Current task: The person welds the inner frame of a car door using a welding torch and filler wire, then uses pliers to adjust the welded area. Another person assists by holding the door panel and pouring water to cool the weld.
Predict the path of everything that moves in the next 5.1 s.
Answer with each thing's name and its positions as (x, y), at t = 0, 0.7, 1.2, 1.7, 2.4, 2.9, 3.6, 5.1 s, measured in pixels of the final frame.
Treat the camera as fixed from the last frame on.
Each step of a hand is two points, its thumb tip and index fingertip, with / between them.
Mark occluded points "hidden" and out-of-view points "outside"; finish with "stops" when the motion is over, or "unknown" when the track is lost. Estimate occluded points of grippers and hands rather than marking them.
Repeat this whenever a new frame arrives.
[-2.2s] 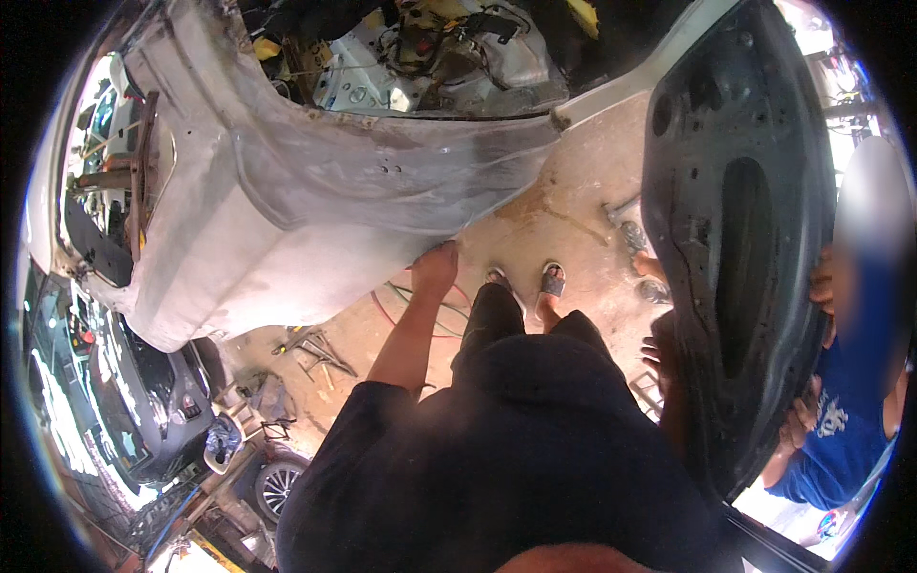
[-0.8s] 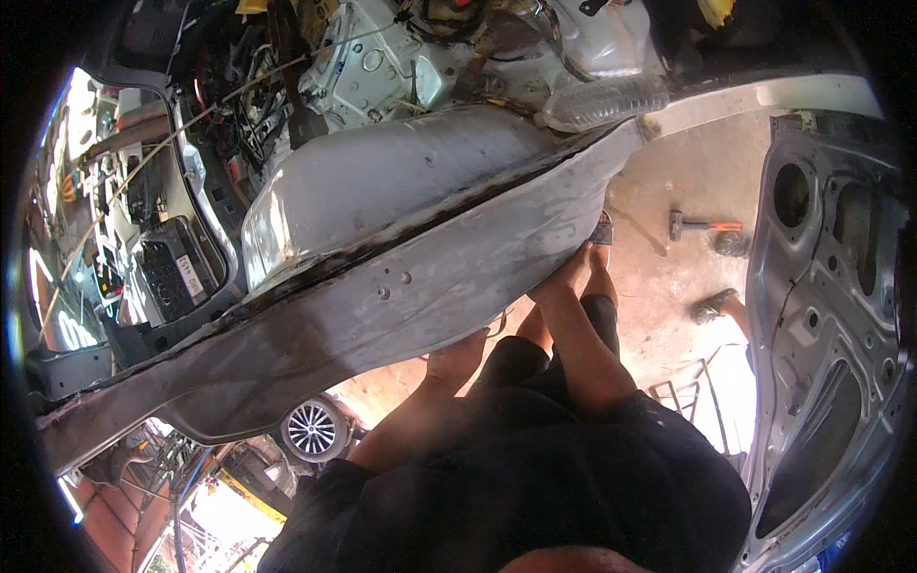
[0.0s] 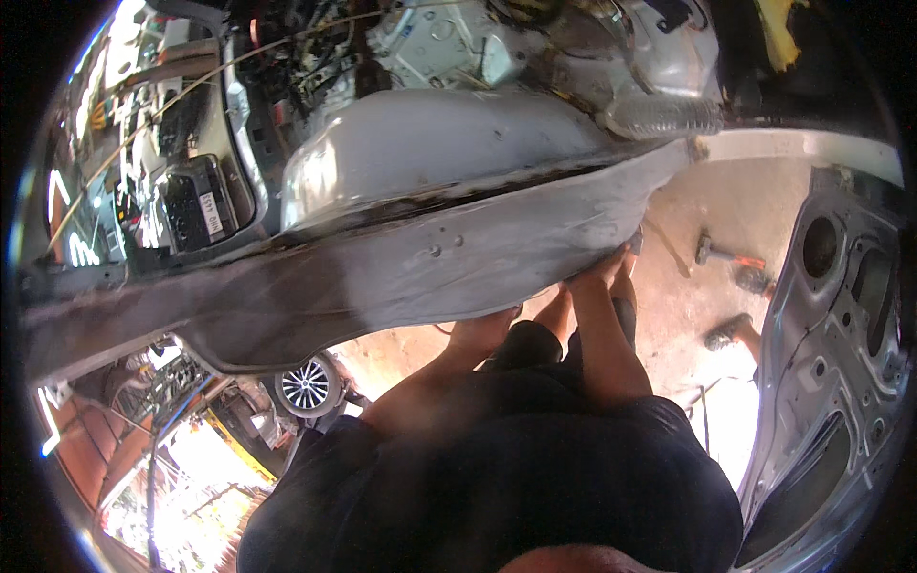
rusty locking pliers with yellow lever: (127, 315) (127, 315) (127, 315) (127, 315) (127, 315) (153, 238) (179, 537) (673, 205)
small thin metal tool: (516, 312) (523, 327) (530, 343) (656, 205) hidden hidden hidden hidden
left hand: (516, 315)/(513, 295) (533, 337)/(531, 331) (499, 390)/(504, 363) (372, 389)/(363, 367) (196, 414)/(186, 400) (165, 259)/(163, 215) (156, 485)/(138, 494) (678, 247)/(676, 251)
right hand: (631, 244)/(596, 224) (644, 292)/(645, 275) (545, 346)/(541, 332) (671, 224)/(673, 221) (661, 113)/(671, 89) (671, 218)/(678, 185) (547, 361)/(546, 322) (701, 227)/(680, 186)

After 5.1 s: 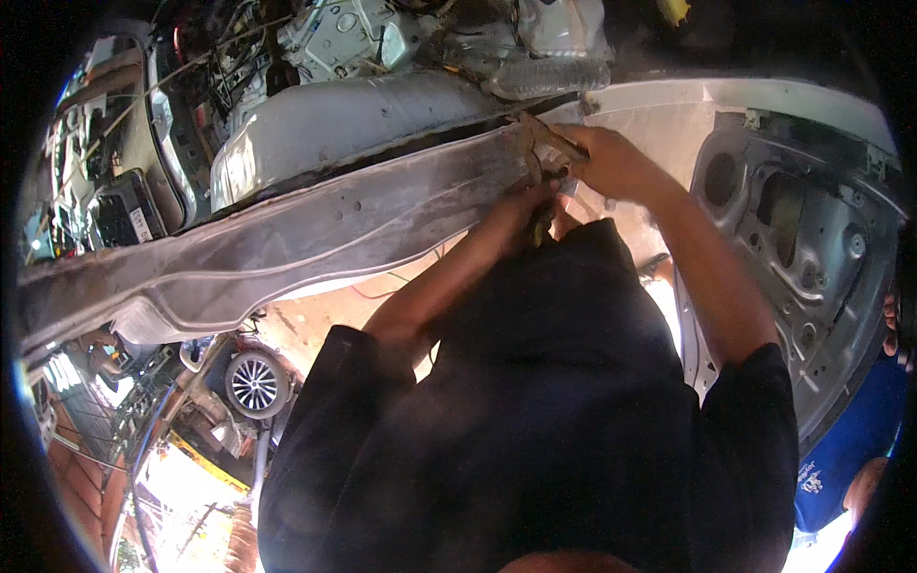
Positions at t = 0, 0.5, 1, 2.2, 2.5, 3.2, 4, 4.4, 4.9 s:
rusty locking pliers with yellow lever: (545, 149) (520, 140) (512, 138) (500, 122) stops
left hand: (556, 185)/(556, 190) (550, 176)/(557, 186) (550, 187)/(553, 185) (536, 133)/(553, 116) (529, 122)/(553, 109) (515, 104)/(555, 93) (517, 97)/(551, 91) (520, 99)/(548, 88) (517, 104)/(544, 102)
right hand: (572, 165)/(552, 133) (550, 146)/(519, 121) (538, 194)/(536, 113) (559, 175)/(533, 100) (559, 152)/(537, 96) (559, 157)/(530, 94) (563, 122)/(540, 92) (554, 120)/(541, 92) (556, 120)/(544, 94)

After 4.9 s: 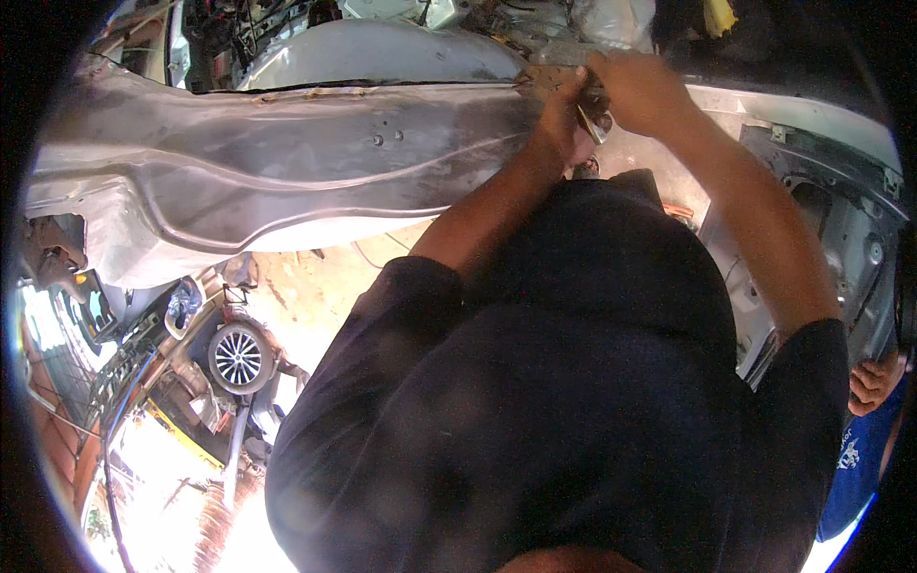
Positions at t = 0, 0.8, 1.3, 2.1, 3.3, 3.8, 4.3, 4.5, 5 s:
rusty locking pliers with yellow lever: (556, 82) (587, 88) stops
silver door striker plate: hidden hidden hidden hidden (540, 38) (385, 148) stops
left hand: (575, 70)/(600, 75) (577, 155)/(584, 154) (492, 284)/(488, 273) (477, 303)/(473, 295) (467, 271)/(462, 265) (398, 262)/(395, 235) (377, 178)/(366, 130) (381, 172)/(371, 124) (382, 170)/(369, 134)
right hand: (612, 92)/(603, 66) (625, 66)/(627, 64) (573, 46)/(571, 42) outside (584, 20)/(559, 4) (394, 143)/(402, 161) (388, 131)/(394, 160) (391, 133)/(395, 162) (496, 197)/(483, 192)

